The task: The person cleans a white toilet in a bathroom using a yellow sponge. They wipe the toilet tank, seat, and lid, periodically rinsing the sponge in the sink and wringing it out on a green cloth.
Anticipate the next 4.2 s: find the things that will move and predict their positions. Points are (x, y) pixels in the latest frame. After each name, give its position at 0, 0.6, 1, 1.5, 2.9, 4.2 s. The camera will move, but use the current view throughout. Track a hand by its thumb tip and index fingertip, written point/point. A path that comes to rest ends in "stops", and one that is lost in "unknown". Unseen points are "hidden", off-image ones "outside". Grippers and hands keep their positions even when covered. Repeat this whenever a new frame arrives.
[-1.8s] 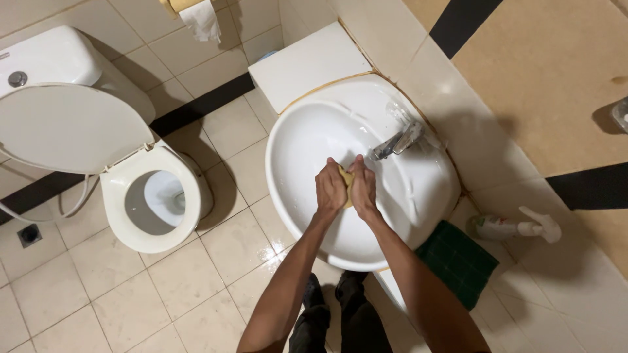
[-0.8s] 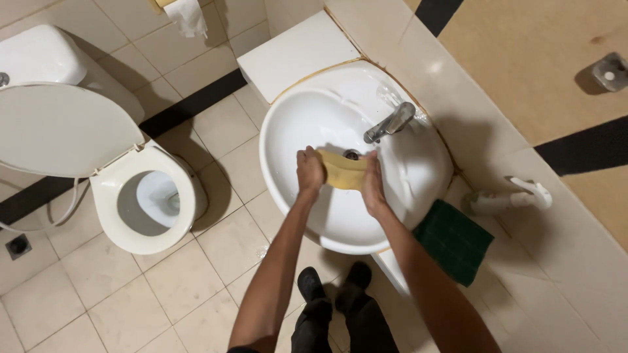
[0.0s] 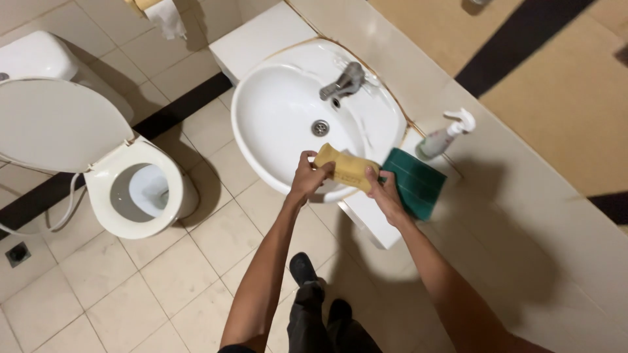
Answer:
yellow sponge: (346, 169) (374, 197) (380, 195) (378, 187) (376, 186) (379, 194)
left hand: (333, 163)/(318, 156) (359, 204)/(340, 174) (368, 200)/(366, 173) (370, 200)/(366, 172) (368, 195)/(364, 168) (372, 208)/(364, 175)
right hand: (369, 170)/(375, 174) (379, 220)/(400, 199) (376, 210)/(391, 181) (374, 204)/(386, 178) (372, 204)/(385, 175) (368, 219)/(388, 181)

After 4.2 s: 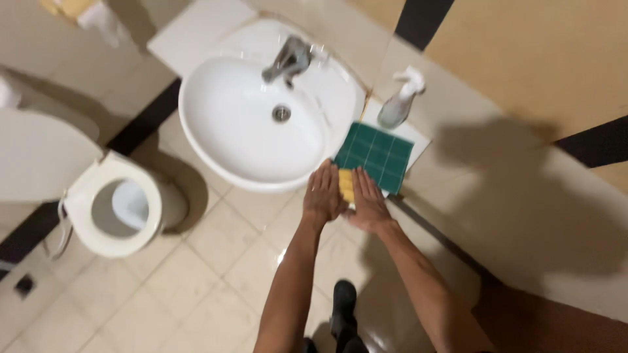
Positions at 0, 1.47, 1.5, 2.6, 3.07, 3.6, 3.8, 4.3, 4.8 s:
yellow sponge: (345, 184) outside outside hidden hidden hidden hidden hidden hidden
left hand: (344, 199)/(332, 166) outside outside outside outside outside outside outside outside
right hand: (342, 211)/(356, 169) outside outside outside outside outside outside outside outside

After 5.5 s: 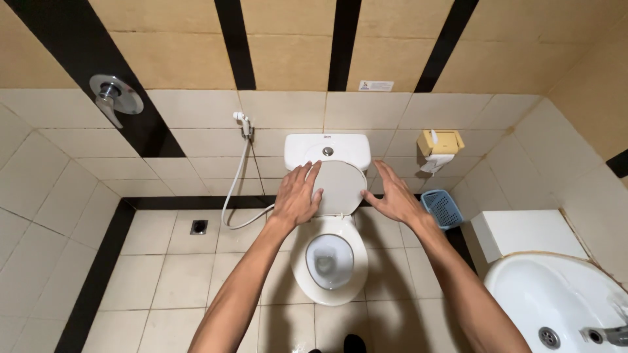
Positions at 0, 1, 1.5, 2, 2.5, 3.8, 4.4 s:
white toilet lid: (336, 187) (336, 187) (336, 187) (330, 194) (330, 195) (333, 199) (335, 213)
left hand: (320, 191)/(317, 161) (315, 189)/(311, 164) (318, 199)/(316, 177) (319, 201)/(312, 179) (320, 201)/(313, 177) (311, 196)/(317, 183) (316, 215)/(321, 208)
right hand: (362, 193)/(377, 158) (368, 196)/(383, 165) (358, 201)/(364, 173) (347, 199)/(354, 174) (344, 205)/(351, 178) (352, 190)/(352, 184) (357, 208)/(357, 209)

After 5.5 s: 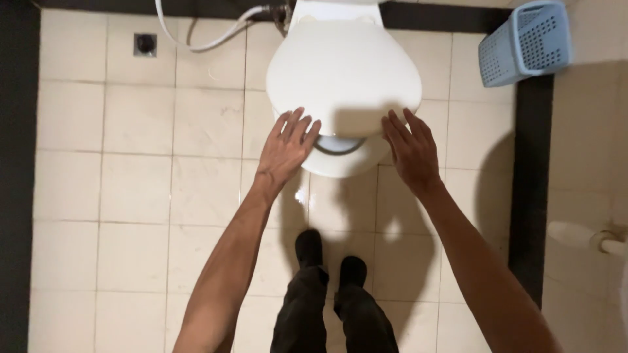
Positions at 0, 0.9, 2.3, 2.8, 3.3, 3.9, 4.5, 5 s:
white toilet lid: (343, 78) (337, 96) (334, 127) stops
left hand: (301, 139)/(315, 120) (297, 151)/(309, 137) outside unknown
right hand: (384, 135)/(385, 118) (367, 147)/(365, 131) outside outside outside outside outside outside

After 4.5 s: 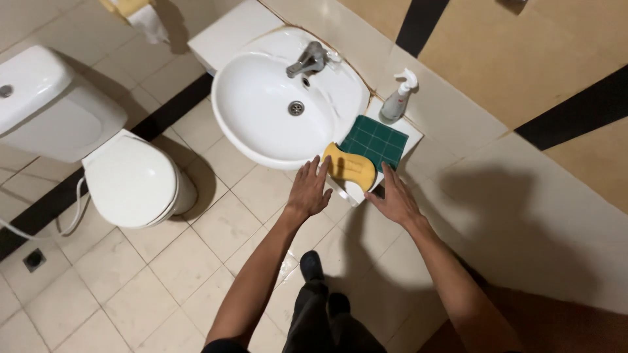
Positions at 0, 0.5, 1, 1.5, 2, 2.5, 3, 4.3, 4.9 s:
yellow sponge: (349, 168) (361, 167) (350, 167) (240, 176) (84, 231) outside outside outside outside
left hand: (330, 191)/(326, 156) (346, 180)/(351, 148) (331, 181)/(339, 154) (225, 203)/(214, 164) (79, 265)/(46, 232) (5, 237)/outside outside outside outside
right hand: (366, 195)/(387, 162) (365, 185)/(383, 157) (360, 186)/(370, 151) (255, 196)/(247, 149) (114, 239)/(81, 204) (28, 214)/outside outside outside outside

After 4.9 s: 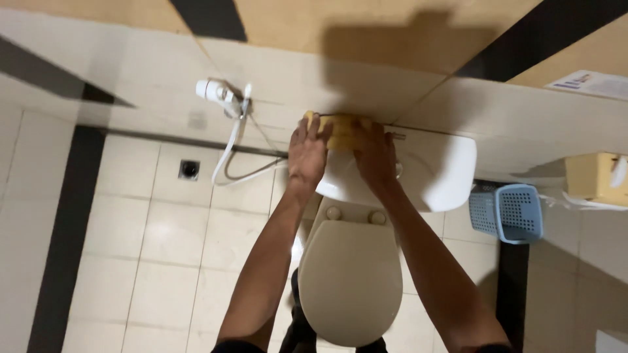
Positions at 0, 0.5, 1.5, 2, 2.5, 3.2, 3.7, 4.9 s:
yellow sponge: (341, 131) (334, 155) (440, 159) (428, 189) (359, 187) (340, 148) (398, 143) (502, 240)
left hand: (320, 146)/(329, 121) (322, 175)/(319, 152) (416, 175)/(425, 149) (400, 210)/(412, 179) (334, 205)/(342, 178) (325, 163)/(323, 142) (378, 156)/(378, 135) (481, 270)/(497, 216)
right hand: (355, 149)/(353, 122) (356, 170)/(346, 146) (459, 180)/(460, 152) (441, 210)/(445, 184) (378, 211)/(373, 181) (365, 159)/(352, 134) (418, 158)/(412, 133) (516, 260)/(532, 239)

